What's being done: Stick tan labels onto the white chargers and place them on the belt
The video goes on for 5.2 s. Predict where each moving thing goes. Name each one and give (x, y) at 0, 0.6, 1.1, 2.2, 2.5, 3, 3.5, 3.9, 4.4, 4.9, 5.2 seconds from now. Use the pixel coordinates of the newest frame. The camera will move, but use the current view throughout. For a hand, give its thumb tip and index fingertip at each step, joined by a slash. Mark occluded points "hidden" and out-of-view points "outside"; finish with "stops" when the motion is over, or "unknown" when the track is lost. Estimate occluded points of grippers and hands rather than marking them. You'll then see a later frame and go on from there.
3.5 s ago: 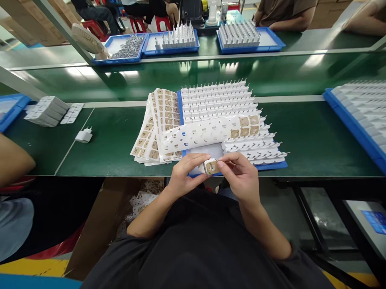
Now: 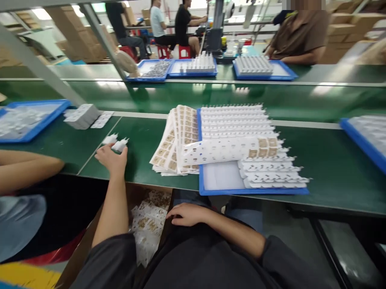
white charger: hidden hidden hidden (256, 182) (249, 178) (241, 183) (244, 185) (243, 185) (242, 184) (245, 183) (245, 184)
tan label: hidden hidden hidden (265, 193) (254, 200) (243, 190) (239, 186) (237, 185) (234, 186) (236, 186) (234, 189)
mostly empty white label sheet: (229, 150) (219, 151) (219, 151) (233, 148) stops
left hand: (128, 146)/(118, 145) (249, 150)/(253, 145) (247, 149)/(250, 143) (248, 188)/(253, 182) (237, 183)/(232, 175) (235, 193)/(234, 176) (238, 195)/(238, 177) (237, 195)/(238, 178) (236, 194)/(238, 178) (234, 193)/(233, 182) (236, 195)/(236, 187)
right hand: (173, 223)/(166, 220) (263, 150)/(254, 148) (256, 149)/(253, 151) (273, 193)/(274, 192) (262, 196)/(263, 195) (248, 185)/(248, 186) (247, 180)/(247, 182) (244, 181)/(245, 182) (239, 182)/(241, 181) (232, 187)/(237, 181) (238, 184)/(238, 183)

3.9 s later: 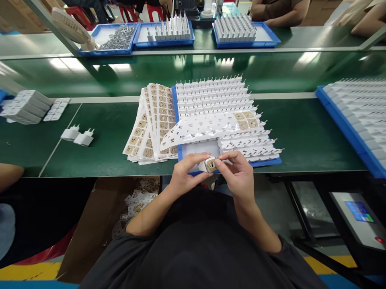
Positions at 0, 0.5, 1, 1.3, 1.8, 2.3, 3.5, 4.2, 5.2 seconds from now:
white charger: (207, 165) (204, 166) (207, 164) (205, 165) (204, 163) (155, 154) (71, 137) hidden hidden
tan label: (210, 165) (208, 166) (209, 166) (207, 169) (205, 165) (178, 188) hidden hidden hidden
tan label: hidden hidden hidden hidden hidden hidden hidden (246, 123) (226, 180)
left hand: (212, 174)/(211, 157) (211, 174)/(211, 158) (209, 173)/(206, 162) (211, 174)/(207, 167) (207, 173)/(201, 161) (172, 158)/(161, 149) (198, 126)/(201, 120) (228, 126)/(232, 120) (217, 166)/(211, 151)
right hand: (217, 160)/(219, 160) (213, 161)/(215, 160) (204, 167)/(210, 160) (211, 164)/(210, 162) (206, 169)/(206, 158) (182, 185)/(177, 187) (219, 139)/(210, 137) (246, 123)/(244, 125) (232, 174)/(233, 173)

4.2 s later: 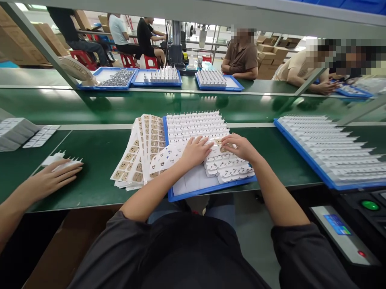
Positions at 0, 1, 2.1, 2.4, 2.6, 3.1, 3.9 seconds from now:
white charger: hidden (200, 178) (186, 181) (187, 182) (186, 182) (185, 182) (182, 180)
tan label: (224, 147) (211, 197) (196, 183) (190, 183) (188, 183) (189, 183) (185, 181)
left hand: (210, 149)/(213, 144) (202, 184)/(197, 172) (194, 186)/(190, 174) (193, 184)/(191, 173) (192, 184)/(191, 174) (191, 184)/(191, 174) (189, 182)/(187, 173)
right hand: (224, 146)/(222, 148) (216, 191)/(216, 190) (199, 176)/(200, 175) (195, 178)/(195, 177) (194, 178)/(194, 178) (193, 179)/(193, 178) (184, 185)/(188, 175)

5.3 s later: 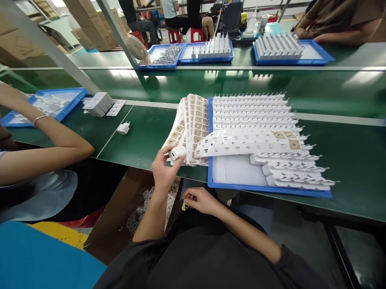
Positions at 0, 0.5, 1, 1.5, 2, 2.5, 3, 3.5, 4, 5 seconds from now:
white charger: (177, 153) (133, 130) (128, 131) stops
tan label: hidden hidden hidden hidden hidden hidden hidden hidden (290, 136) (317, 192)
mostly empty white label sheet: (247, 143) (247, 143) (247, 143) (237, 142) (237, 142) (238, 143) (238, 143) (241, 141) (248, 144) (252, 143)
left hand: (182, 154)/(174, 146) (135, 134)/(127, 133) (196, 127)/(196, 122) (269, 140)/(266, 130) (269, 144)/(268, 134) (268, 144)/(264, 135) (267, 144)/(263, 135) (275, 140)/(274, 125) (280, 131)/(277, 138) (251, 162)/(263, 163)
right hand: (181, 199)/(182, 201) (168, 208)/(165, 207) (201, 214)/(193, 213) (284, 131)/(275, 129) (282, 133)/(274, 131) (276, 134)/(270, 135) (274, 136)/(268, 137) (288, 130)/(282, 127) (291, 133)/(287, 135) (323, 196)/(326, 197)

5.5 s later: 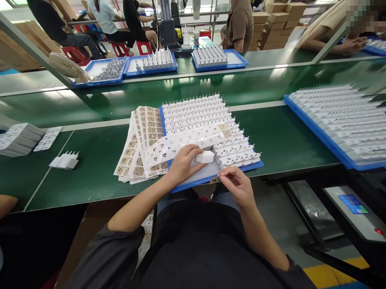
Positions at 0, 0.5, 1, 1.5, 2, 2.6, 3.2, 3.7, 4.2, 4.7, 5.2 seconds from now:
white charger: (205, 157) (195, 173) (193, 176) (191, 176) (191, 176) (188, 173) (184, 176) (166, 174) (77, 166) (71, 159) (68, 163)
tan label: (215, 179) (201, 187) (199, 176) (198, 175) (196, 176) (192, 174) (191, 181) (170, 180) hidden hidden hidden
left hand: (206, 162)/(204, 154) (197, 182)/(195, 167) (196, 182)/(194, 169) (196, 183)/(194, 169) (195, 183)/(194, 169) (192, 181)/(185, 171) (190, 180)/(186, 180) (174, 180)/(165, 170) (94, 164)/(84, 161) (90, 153)/(75, 150) (215, 128)/(209, 124)
right hand: (221, 176)/(221, 177) (207, 178)/(208, 178) (205, 169)/(207, 169) (205, 169)/(207, 169) (200, 172)/(204, 168) (189, 180)/(191, 167) (194, 175)/(191, 173) (177, 186)/(172, 189) (130, 223)/(131, 219) (156, 225)/(150, 225) (227, 124)/(223, 117)

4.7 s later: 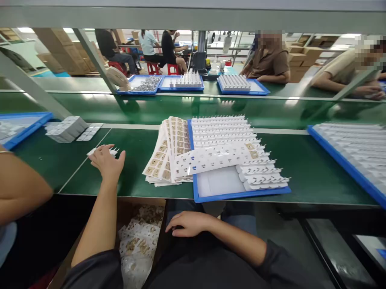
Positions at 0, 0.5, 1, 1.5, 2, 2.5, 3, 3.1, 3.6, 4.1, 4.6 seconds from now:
white charger: hidden hidden hidden hidden hidden hidden (236, 179) (232, 183) (223, 186) stops
tan label: hidden hidden hidden hidden (274, 150) (282, 175) (253, 202) (245, 207) (231, 188) (227, 185) (226, 185)
left hand: (123, 151)/(113, 146) (242, 146)/(235, 142) (244, 143)/(241, 146) (246, 143)/(243, 147) (247, 151)/(251, 140) (242, 179)/(253, 174) (241, 187)/(234, 175) (238, 192)/(229, 174) (225, 192)/(222, 181) stops
right hand: (172, 235)/(165, 235) (254, 145)/(250, 138) (254, 143)/(250, 138) (250, 145)/(248, 148) (280, 150)/(281, 149) (285, 177)/(286, 177) (260, 198)/(261, 198) (251, 200)/(251, 200) (236, 182)/(237, 181) (232, 180)/(233, 180) (231, 180)/(232, 180)

